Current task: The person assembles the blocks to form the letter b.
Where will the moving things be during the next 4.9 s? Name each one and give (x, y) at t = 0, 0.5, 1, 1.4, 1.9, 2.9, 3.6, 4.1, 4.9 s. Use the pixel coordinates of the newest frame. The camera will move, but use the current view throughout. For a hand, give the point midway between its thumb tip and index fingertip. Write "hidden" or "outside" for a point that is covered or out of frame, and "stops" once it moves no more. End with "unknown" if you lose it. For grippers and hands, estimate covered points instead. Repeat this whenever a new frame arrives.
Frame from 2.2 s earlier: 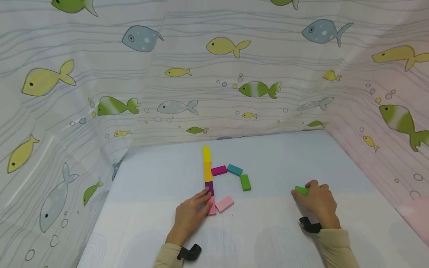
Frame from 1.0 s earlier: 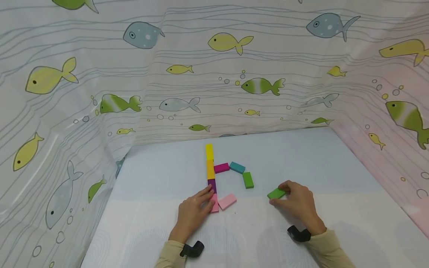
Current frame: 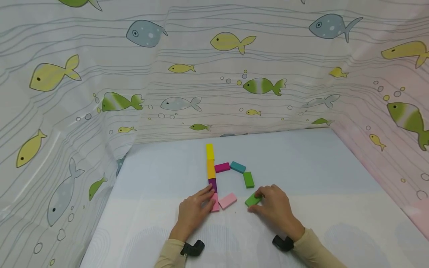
green block: (253, 200) (247, 199) (244, 198) (242, 198) (240, 200) (243, 196) (244, 196) (245, 193) (243, 191)
right hand: (249, 205) (243, 205) (240, 204) (238, 204) (227, 204) (235, 195) (241, 195) (242, 193) (240, 191)

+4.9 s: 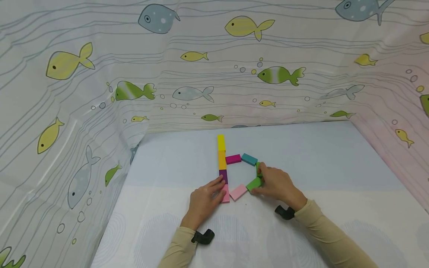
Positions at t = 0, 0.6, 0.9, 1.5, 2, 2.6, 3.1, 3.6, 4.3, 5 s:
right hand: (252, 185) (242, 188) (239, 193) (239, 193) (249, 183) (249, 184) (261, 166) (259, 169) (257, 170) (255, 182)

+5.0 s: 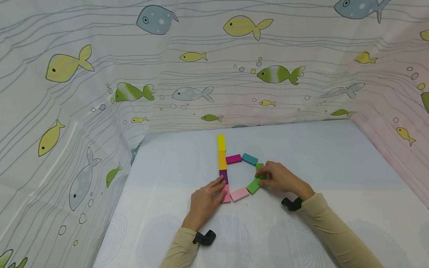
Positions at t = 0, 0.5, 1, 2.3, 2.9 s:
right hand: (255, 182) (255, 165) (236, 158) (233, 157) (233, 155)

